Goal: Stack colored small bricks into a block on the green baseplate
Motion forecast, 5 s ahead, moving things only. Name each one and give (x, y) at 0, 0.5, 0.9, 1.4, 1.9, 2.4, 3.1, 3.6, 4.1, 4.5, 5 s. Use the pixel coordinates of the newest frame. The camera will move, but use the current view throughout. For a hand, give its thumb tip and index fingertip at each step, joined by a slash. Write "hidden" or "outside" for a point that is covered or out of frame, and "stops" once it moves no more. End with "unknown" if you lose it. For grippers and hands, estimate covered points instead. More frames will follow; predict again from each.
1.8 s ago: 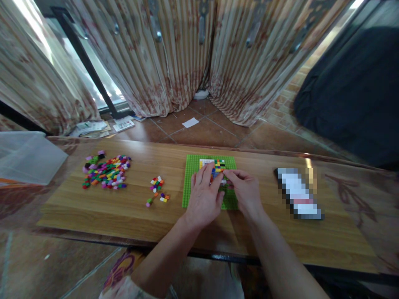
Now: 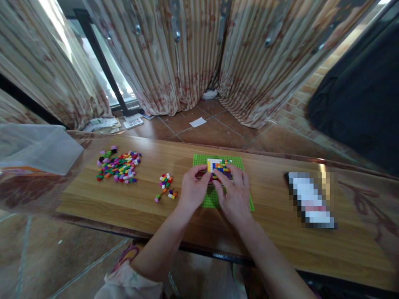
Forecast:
small orange brick: hidden hidden hidden hidden hidden hidden (207, 175) (222, 182) (244, 175) stops
left hand: (210, 174)/(210, 168) (212, 176)/(216, 168) (169, 167)/(172, 164) (165, 181)/(167, 181) (168, 179)/(172, 181) (171, 182)/(172, 185) (209, 178)/(209, 175) (225, 185)/(225, 180) (220, 184)/(223, 181) (215, 180)/(218, 177) (214, 179)/(217, 177)
right hand: (216, 181)/(215, 171) (216, 181)/(217, 171) (226, 179)/(224, 170) (227, 179)/(224, 173) (229, 178)/(225, 174) (229, 178)/(225, 173) (220, 180)/(217, 176) (224, 185)/(223, 182) (247, 177)/(246, 172) stops

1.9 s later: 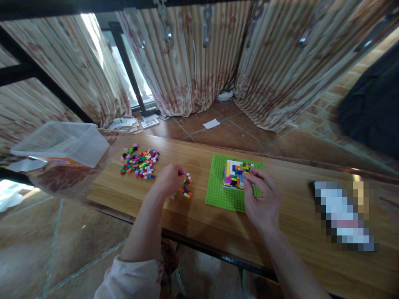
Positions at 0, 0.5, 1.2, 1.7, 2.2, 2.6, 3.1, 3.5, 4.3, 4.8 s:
small orange brick: hidden hidden (225, 176) (240, 185) (264, 179) (263, 178) (264, 180) (266, 177) (255, 177) (248, 176)
left hand: (183, 177)/(187, 179) (186, 181)/(187, 183) (226, 180)/(226, 176) (243, 188)/(244, 183) (238, 186)/(241, 184) (232, 182)/(235, 179) stops
right hand: (247, 181)/(242, 176) (247, 181)/(242, 176) (238, 183)/(234, 178) (242, 187)/(241, 185) (268, 181)/(266, 176) (265, 179)/(266, 176) (266, 180)/(265, 175) (268, 178)/(265, 174) (257, 178)/(255, 175) (253, 177)/(246, 176)

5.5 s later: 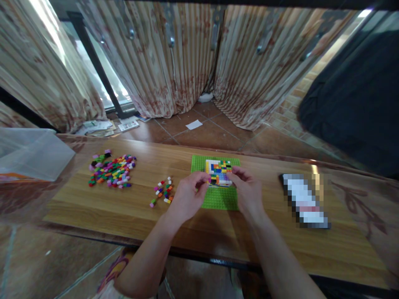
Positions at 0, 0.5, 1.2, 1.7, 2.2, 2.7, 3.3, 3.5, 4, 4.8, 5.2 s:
small yellow brick: hidden hidden (215, 182) (216, 182) (213, 180) (216, 180) (228, 172) (224, 171) (221, 172) hidden hidden
left hand: (207, 185)/(212, 182) (208, 185)/(213, 182) (215, 184)/(217, 180) (215, 185)/(218, 181) (216, 184)/(215, 178) (217, 183)/(217, 182) (203, 177)/(205, 175) (201, 180)/(203, 175) (203, 181)/(206, 177) (194, 178)/(197, 174) (165, 179)/(165, 182)
right hand: (227, 172)/(231, 169) (225, 171)/(230, 169) (221, 185)/(218, 179) (220, 185)/(215, 184) (215, 189)/(209, 182) (218, 186)/(213, 183) (233, 173)/(228, 171) (227, 172)/(223, 170) (225, 174)/(222, 172) (229, 180)/(221, 174) (234, 179)/(227, 174)

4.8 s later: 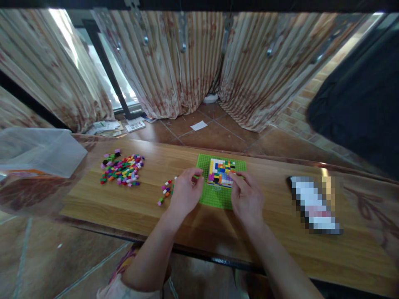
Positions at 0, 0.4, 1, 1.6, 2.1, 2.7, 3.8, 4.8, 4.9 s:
small white brick: hidden hidden hidden (215, 179) (219, 182) (229, 178) (226, 172) hidden hidden
left hand: (201, 178)/(204, 174) (172, 178)/(172, 181) (176, 179)/(180, 181) (217, 180)/(217, 176) (221, 183)/(220, 173) (220, 181)/(217, 174) (215, 180)/(213, 176) (221, 185)/(217, 174) (222, 186)/(219, 175)
right hand: (235, 180)/(228, 175) (241, 180)/(234, 174) (239, 180)/(233, 176) (224, 182)/(217, 178) (220, 185)/(217, 178) (230, 180)/(229, 177) (229, 173)/(225, 173) (227, 186)/(221, 180) (223, 187)/(218, 181)

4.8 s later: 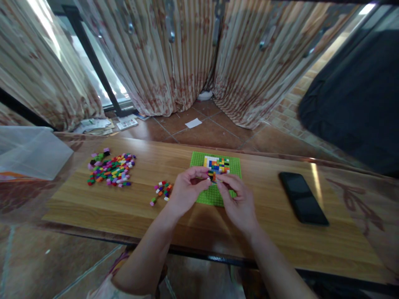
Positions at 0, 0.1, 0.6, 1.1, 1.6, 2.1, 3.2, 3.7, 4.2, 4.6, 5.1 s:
small white brick: (209, 179) (212, 180) (214, 181) (214, 179) (213, 180) (226, 171) (218, 171) hidden hidden hidden hidden
left hand: (214, 183)/(211, 172) (216, 184)/(213, 173) (216, 182)/(215, 174) (217, 182)/(217, 177) (217, 180)/(215, 177) (206, 174)/(208, 173) (203, 179)/(207, 177) (181, 177)/(186, 176) (170, 189)/(174, 190) (169, 188)/(172, 187) (187, 176)/(187, 177)
right hand: (220, 184)/(214, 178) (217, 185)/(211, 179) (217, 185)/(212, 180) (214, 187)/(209, 183) (215, 186)/(211, 183) (229, 172)/(227, 171) (221, 171)/(217, 172) (227, 174)/(223, 170) (230, 176)/(225, 174) stops

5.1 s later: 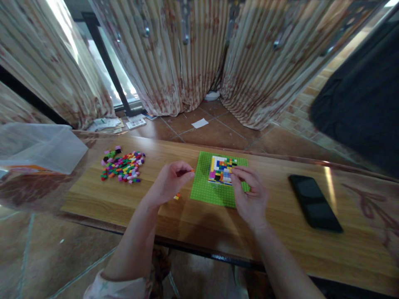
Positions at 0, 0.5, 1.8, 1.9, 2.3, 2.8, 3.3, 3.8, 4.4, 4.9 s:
small green brick: hidden (219, 179) (222, 168) (222, 168) (222, 170) (220, 169) hidden hidden hidden hidden
small red brick: (193, 171) (215, 175) hidden hidden hidden hidden hidden (213, 175) (215, 175) (221, 167)
left hand: (195, 174)/(194, 176) (219, 178)/(216, 175) (216, 178)/(216, 174) (215, 177)/(216, 175) (214, 178)/(215, 175) (215, 178)/(217, 176) (214, 177)/(216, 175) (217, 176)/(216, 173) (216, 177)/(215, 173) (213, 176)/(214, 174)
right hand: (235, 176)/(230, 173) (220, 182)/(217, 180) (225, 169)/(222, 170) (224, 169)/(221, 170) (224, 169)/(221, 170) (223, 170)/(218, 168) (220, 174)/(215, 170) (217, 178)/(214, 173) (220, 176)/(216, 177) (225, 170)/(220, 167)

